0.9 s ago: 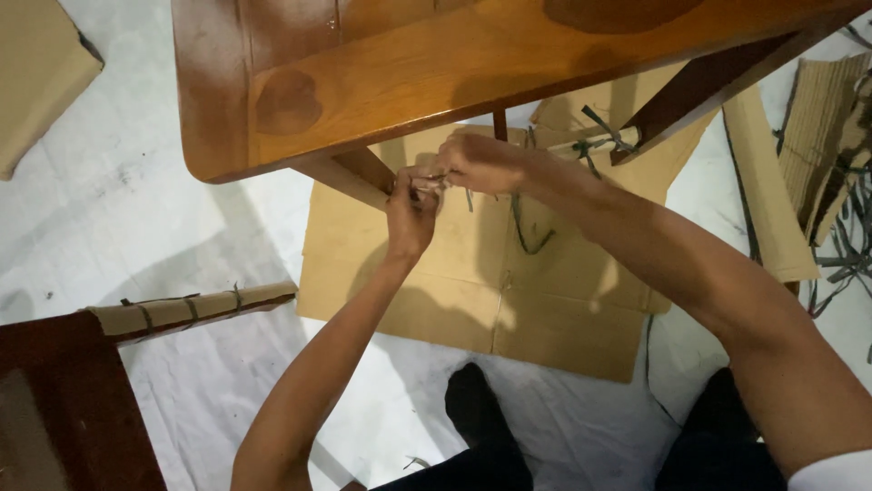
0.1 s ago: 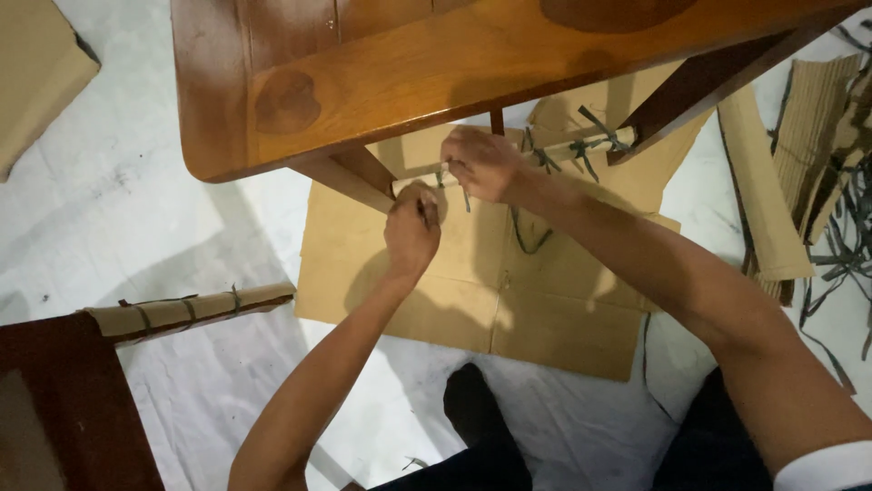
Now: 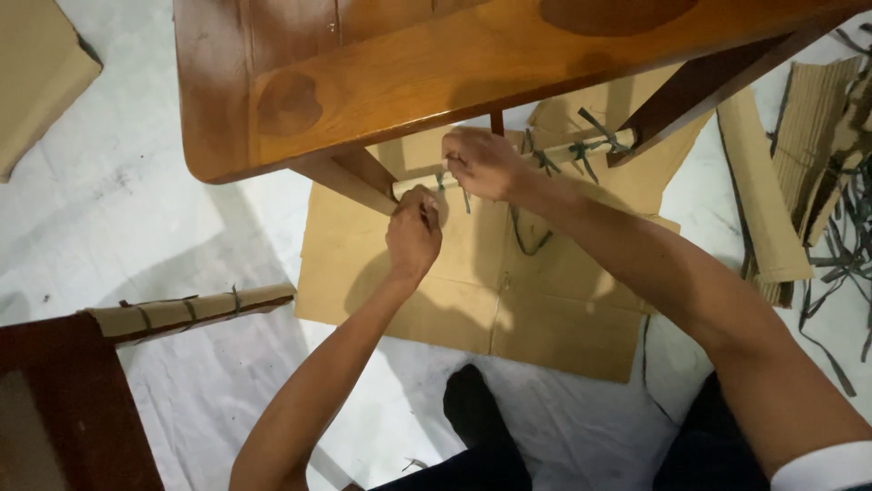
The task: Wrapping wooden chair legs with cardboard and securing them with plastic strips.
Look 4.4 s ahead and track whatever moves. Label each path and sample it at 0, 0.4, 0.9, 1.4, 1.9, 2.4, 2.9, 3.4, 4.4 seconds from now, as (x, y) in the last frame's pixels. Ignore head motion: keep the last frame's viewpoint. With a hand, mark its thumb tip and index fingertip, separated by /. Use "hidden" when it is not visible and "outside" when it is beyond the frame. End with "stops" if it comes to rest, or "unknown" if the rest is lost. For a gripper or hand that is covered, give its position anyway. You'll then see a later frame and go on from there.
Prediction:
left hand: (428, 202)/(430, 206) (427, 213)/(428, 209) (429, 209)/(432, 205) (435, 193)/(432, 198) (425, 186)/(425, 185) (434, 190)/(435, 176) (440, 187)/(436, 179) stops
right hand: (451, 158)/(450, 154) (443, 153)/(454, 164) (439, 168)/(439, 160) (439, 175)/(437, 173) (439, 184)/(445, 184) (442, 172)/(443, 173) (448, 174)/(446, 175) (449, 174)/(439, 164) (447, 168)/(454, 169)

